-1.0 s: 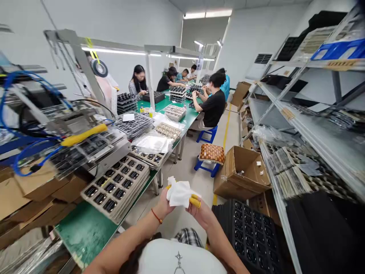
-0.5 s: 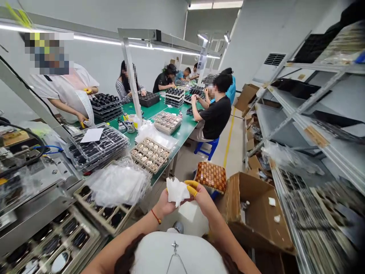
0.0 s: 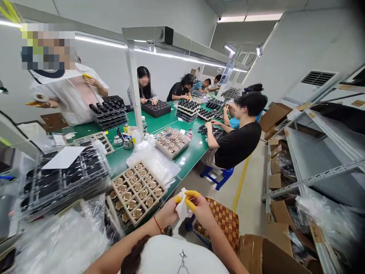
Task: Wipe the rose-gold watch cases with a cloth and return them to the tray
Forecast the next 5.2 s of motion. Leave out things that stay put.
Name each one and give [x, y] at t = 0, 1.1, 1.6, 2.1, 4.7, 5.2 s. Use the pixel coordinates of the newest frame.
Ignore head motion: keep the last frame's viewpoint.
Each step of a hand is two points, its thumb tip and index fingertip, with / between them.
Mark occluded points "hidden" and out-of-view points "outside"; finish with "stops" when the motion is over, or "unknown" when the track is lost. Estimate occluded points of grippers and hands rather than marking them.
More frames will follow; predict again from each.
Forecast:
white wiping cloth: [184, 205] [176, 139] [180, 124] [199, 137] hidden hidden
crumpled white cloth: [181, 202] [174, 140] [164, 141] hidden hidden hidden
left hand: [187, 187]/[193, 188] [173, 138]/[172, 137] [162, 137]/[163, 137] unknown
right hand: [185, 201]/[185, 193] [178, 137]/[179, 137] [182, 121]/[178, 123] [202, 133]/[201, 134] unknown

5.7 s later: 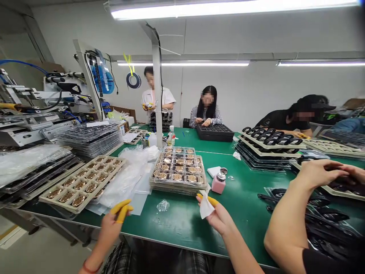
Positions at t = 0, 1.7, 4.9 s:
white wiping cloth: [205, 205] [197, 198] [216, 173]
left hand: [126, 210]/[129, 204] [154, 153]/[152, 153] unknown
right hand: [206, 197]/[204, 194] [275, 173]/[250, 176] [214, 175]/[211, 172]

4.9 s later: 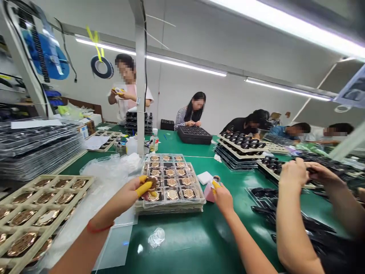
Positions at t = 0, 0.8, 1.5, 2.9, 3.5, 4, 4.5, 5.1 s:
white wiping cloth: [215, 183] [167, 181] [173, 178] [170, 178] [172, 185] [175, 182] [174, 177] [177, 171]
rose-gold watch case: hidden [165, 177] [167, 175] [166, 175] [168, 178] [169, 181] [167, 174] [166, 169]
right hand: [214, 186]/[209, 183] [169, 175]/[166, 174] [172, 175]/[170, 173] [172, 176]/[169, 173] [173, 180]/[173, 181] [176, 176]/[172, 179] [171, 174]/[169, 174] [183, 169]/[182, 170]

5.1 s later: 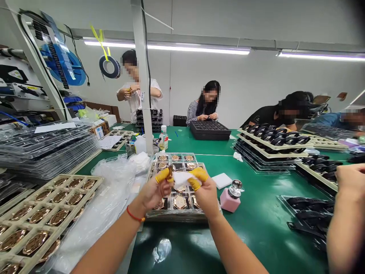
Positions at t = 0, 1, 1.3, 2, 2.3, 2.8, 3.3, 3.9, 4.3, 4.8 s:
white wiping cloth: [181, 179] [212, 171] [210, 169] [184, 187] [180, 193] [189, 196] [184, 190] [186, 192] [180, 195] [181, 189]
rose-gold watch case: [170, 174] [178, 168] [177, 167] [173, 165] stops
rose-gold watch case: [178, 175] [178, 175] [179, 175] [176, 185] [176, 187] [174, 190] [171, 185] [176, 183] [175, 186] [175, 189]
left hand: [172, 171]/[171, 177] [179, 175]/[176, 172] [180, 174]/[177, 171] [177, 185]/[178, 179] [175, 186]/[179, 184] [177, 192]/[171, 181] [178, 187]/[167, 174] [176, 184]/[179, 182] [177, 186]/[181, 184] [181, 191]/[183, 190]
right hand: [188, 176]/[187, 177] [214, 164]/[212, 161] [214, 164]/[208, 163] [181, 186]/[178, 188] [178, 187]/[178, 185] [186, 189]/[180, 182] [190, 186]/[177, 187] [184, 186]/[180, 184] [177, 191]/[179, 186] [181, 187]/[180, 181]

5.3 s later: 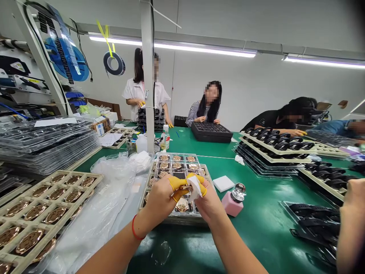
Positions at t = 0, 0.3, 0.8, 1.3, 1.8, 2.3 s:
white wiping cloth: [194, 187] [185, 186] [183, 184] [186, 186] [185, 186] [186, 193]
rose-gold watch case: [182, 189] [179, 180] [176, 179] [176, 181] [178, 177] [181, 182]
left hand: [186, 188]/[188, 186] [186, 185]/[182, 177] [183, 184]/[183, 176] [185, 186]/[183, 181] [185, 182]/[180, 179] [182, 183]/[182, 189]
right hand: [190, 182]/[186, 180] [187, 183]/[182, 181] [183, 182]/[180, 176] [190, 183]/[182, 179] [179, 185]/[179, 188] [181, 191]/[185, 199]

